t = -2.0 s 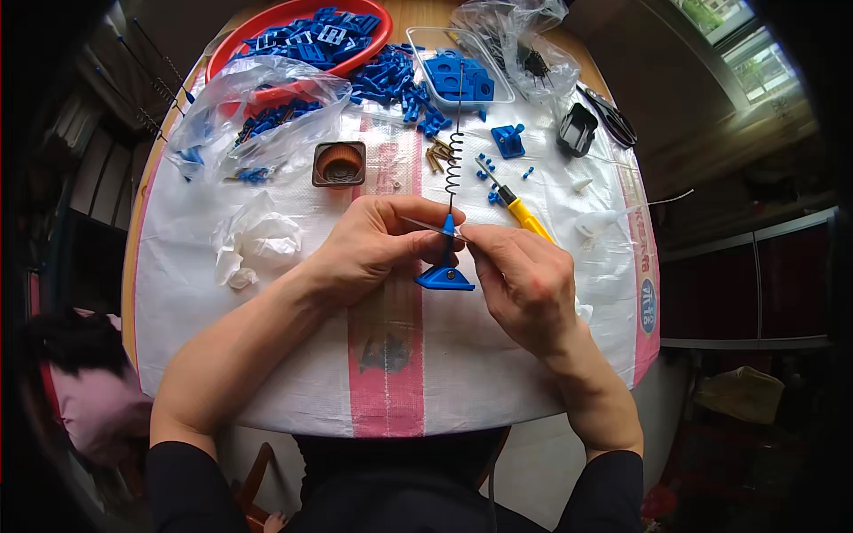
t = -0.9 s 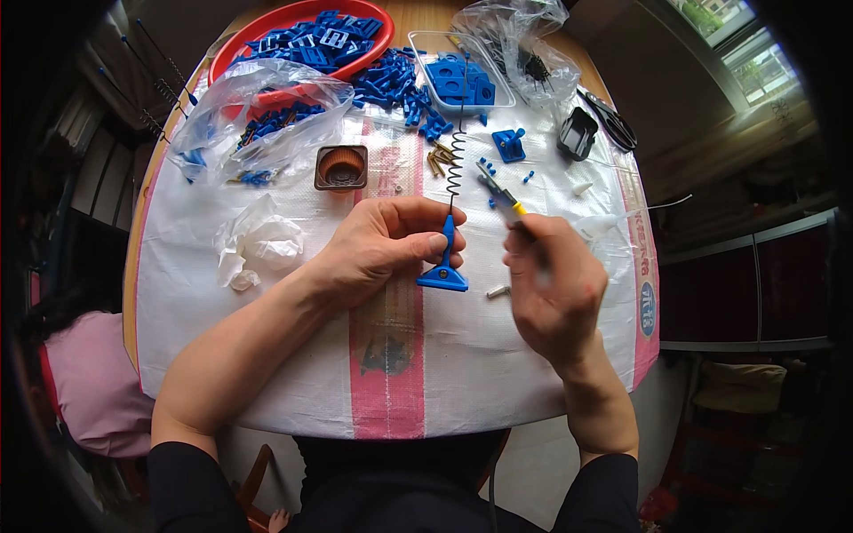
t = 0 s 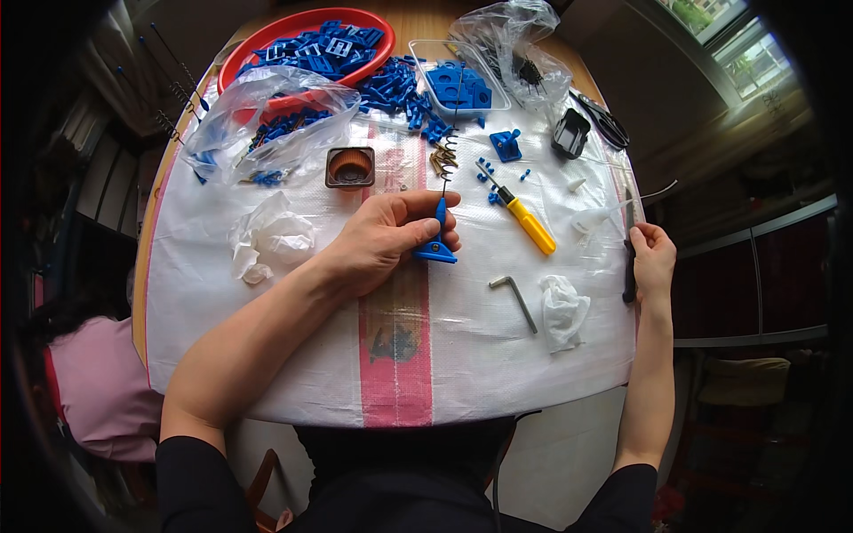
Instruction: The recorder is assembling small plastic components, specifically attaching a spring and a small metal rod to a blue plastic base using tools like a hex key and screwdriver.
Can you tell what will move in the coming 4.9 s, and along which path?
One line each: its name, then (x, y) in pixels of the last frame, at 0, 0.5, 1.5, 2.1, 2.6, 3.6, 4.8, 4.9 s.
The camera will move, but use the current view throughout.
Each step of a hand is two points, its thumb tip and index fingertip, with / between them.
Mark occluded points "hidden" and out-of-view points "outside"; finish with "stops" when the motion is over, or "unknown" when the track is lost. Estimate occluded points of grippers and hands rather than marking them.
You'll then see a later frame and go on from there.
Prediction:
coiled antenna on blue base: (441, 204) (446, 208) (463, 213) (453, 215) (453, 214) (449, 212) (443, 213) (443, 209)
small crumpled white tissue: (562, 312) (558, 321) (449, 224) (470, 237) (453, 221) hidden hidden hidden
left hand: (442, 223)/(456, 199) (448, 230)/(458, 205) (446, 240)/(465, 225) (444, 232)/(459, 217) (445, 235)/(458, 214) (440, 230)/(453, 205) (435, 207)/(443, 209) (434, 202)/(445, 204)
right hand: (634, 226)/(634, 223) (561, 309)/(559, 287) (470, 239)/(454, 224) (486, 240)/(480, 227) (471, 246)/(460, 237) (479, 243)/(466, 232) (444, 262)/(463, 239) (445, 255)/(453, 240)

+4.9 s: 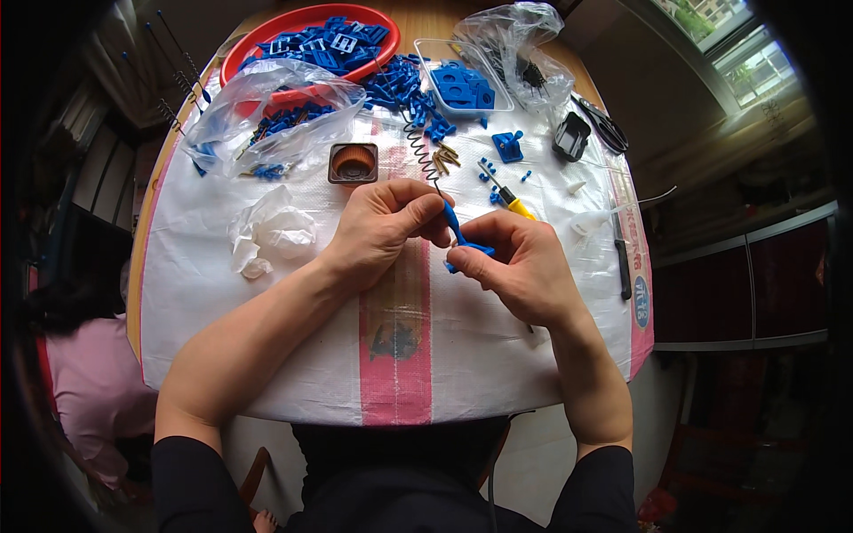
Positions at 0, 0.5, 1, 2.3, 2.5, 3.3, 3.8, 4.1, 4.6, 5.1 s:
coiled antenna on blue base: (446, 208) (456, 198) (444, 202) (460, 209) (464, 208) (467, 208) (464, 209) (462, 208) (465, 214) (471, 207)
small crumpled white tissue: hidden hidden (563, 296) (548, 263) (498, 254) (483, 231) (513, 224) (516, 227) (475, 245) (465, 263)
left hand: (439, 202)/(449, 204) (449, 219)/(464, 215) (449, 215)/(457, 218) (447, 226)/(463, 232) (450, 224)/(465, 233) (461, 234)/(474, 240) (457, 229)/(472, 237) (457, 230)/(470, 238) (460, 235)/(474, 245) (459, 241)/(469, 245)
right hand: (448, 254)/(456, 240) (456, 248)/(446, 240) (437, 257)/(447, 241) (549, 260)/(552, 247) (497, 242)/(502, 228) (466, 231)/(468, 220) (497, 217)/(499, 202) (506, 214)/(504, 197) (482, 244)/(472, 221) (470, 255)/(462, 225)

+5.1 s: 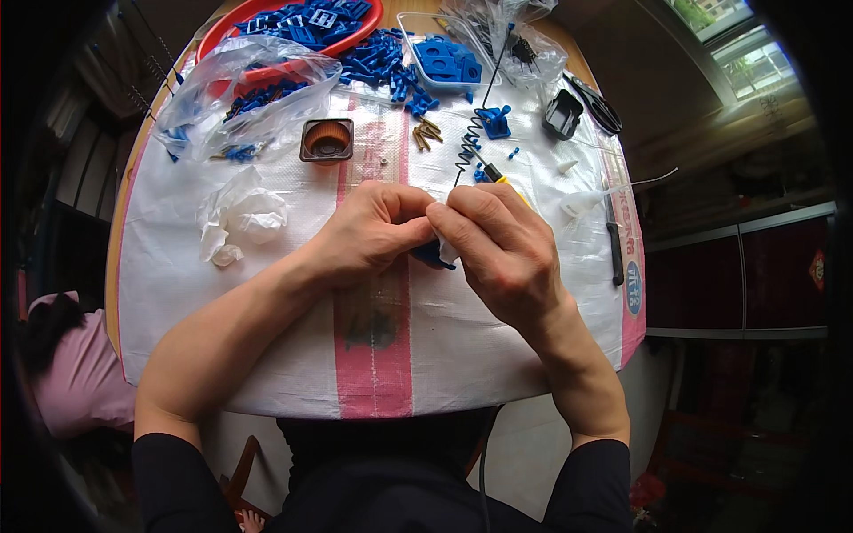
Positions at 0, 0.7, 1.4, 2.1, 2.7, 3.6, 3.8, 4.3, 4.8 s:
coiled antenna on blue base: (456, 185) (458, 199) (470, 209) (473, 215) (471, 215) (466, 213) (470, 211) stops
small crumpled white tissue: (448, 245) (497, 302) stops
left hand: (443, 222)/(454, 225) (440, 235)/(453, 236) (445, 226)/(448, 218) (446, 225)/(445, 208) (446, 230)/(448, 209) (449, 227)/(456, 209) (450, 226)/(453, 212) (452, 227)/(455, 227) (451, 223)/(456, 227)
right hand: (454, 236)/(445, 204) (461, 207)/(450, 193) (468, 218)/(462, 200) (466, 224)/(464, 207) (471, 223)/(465, 210) (468, 218)/(467, 205) (472, 217)/(467, 205) (495, 200)/(483, 201) (497, 199)/(485, 201)

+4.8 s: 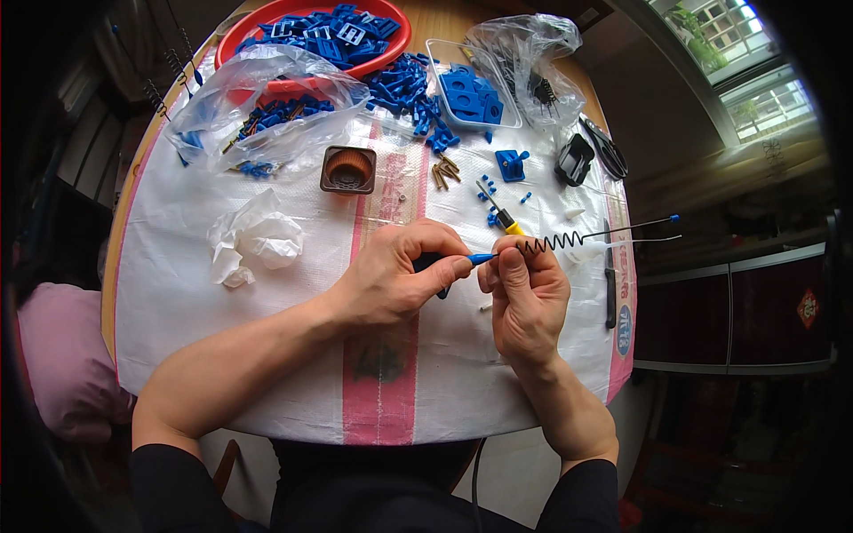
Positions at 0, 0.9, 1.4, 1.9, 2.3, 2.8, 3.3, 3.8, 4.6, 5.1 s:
coiled antenna on blue base: (489, 257) (509, 239) (492, 242) (469, 215) (146, 153) (168, 157) (168, 156) (164, 160) (161, 147) (159, 154)
left hand: (464, 267)/(467, 270) (462, 274)/(469, 223) (458, 272)/(479, 236) (458, 261)/(455, 241) (169, 159)/(168, 152) (180, 169)/(171, 169) (181, 173)/(169, 164) (170, 181)/(145, 160) (176, 167)/(163, 139) (361, 278)/(281, 304)
right hand: (512, 249)/(499, 249) (539, 230)/(520, 231) (513, 229)/(500, 224) (511, 240)/(513, 208) (495, 249)/(493, 231) (510, 232)/(504, 223) (508, 231)/(503, 221) (528, 244)/(523, 237) (509, 262)/(507, 257) (550, 254)/(542, 280)

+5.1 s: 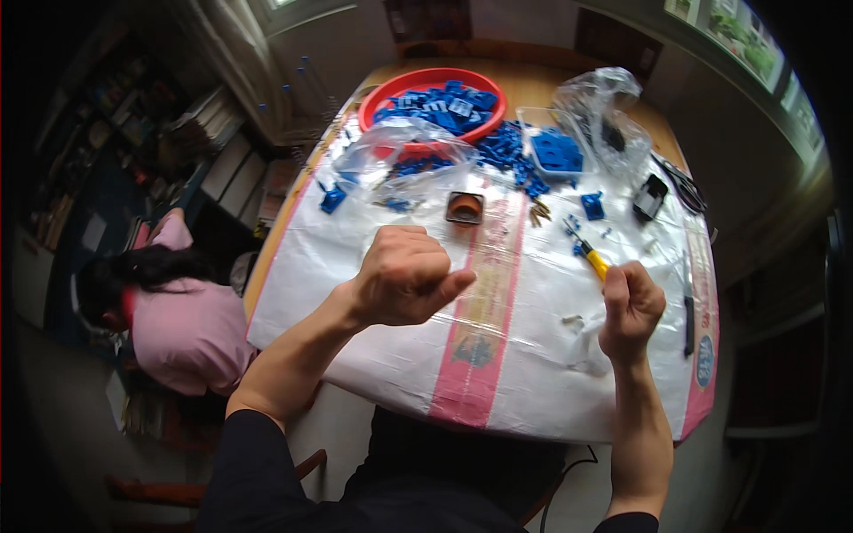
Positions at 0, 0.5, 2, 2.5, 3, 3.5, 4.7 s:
brown square cup: (464, 208) (464, 208) (516, 297) (512, 312) (516, 312) (516, 302) (513, 299)
left hand: (464, 270)/(407, 280) (451, 217)/(436, 235) (500, 332)/(533, 290) (495, 343)/(534, 300) (501, 339)/(536, 296) (498, 334)/(536, 290) (478, 289)/(512, 230)
right hand: (611, 265)/(608, 290) (638, 242)/(633, 264) (578, 162)/(573, 149) (574, 140)/(578, 129) (557, 153)/(563, 143) (588, 114)/(577, 111) (546, 123)/(556, 124)

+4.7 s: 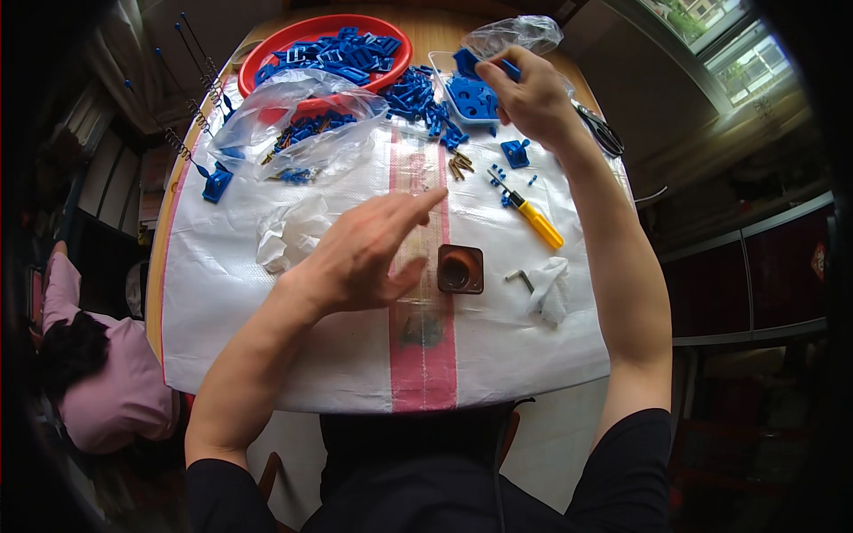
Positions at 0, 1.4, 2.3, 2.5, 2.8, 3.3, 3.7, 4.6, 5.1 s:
brown square cup: (460, 269) (455, 279) (453, 280) (452, 278) (452, 278) (452, 275) (450, 276) (443, 248) (479, 252)
blue slotted plastic base: (468, 63) (459, 265) (449, 265) (448, 264) (447, 265) (448, 266) (448, 266) (440, 243) (474, 248)
blue square pad with hole: (508, 71) (501, 271) (497, 271) (495, 273) (494, 273) (494, 273) (494, 274) (529, 210) (517, 233)
left hand: (415, 262)/(452, 193) (443, 296)/(461, 212) (434, 285)/(439, 249) (439, 288)/(439, 251) (436, 285)/(439, 251) (440, 287)/(441, 251) (443, 290)/(445, 246) (427, 268)/(433, 211) (472, 279)/(472, 265)
right hand: (480, 71)/(486, 71) (466, 290)/(461, 241) (459, 304)/(463, 223) (458, 304)/(463, 222) (458, 302)/(464, 221) (456, 301)/(464, 223) (455, 304)/(460, 231) (539, 213)/(526, 189) (524, 235)/(521, 225)

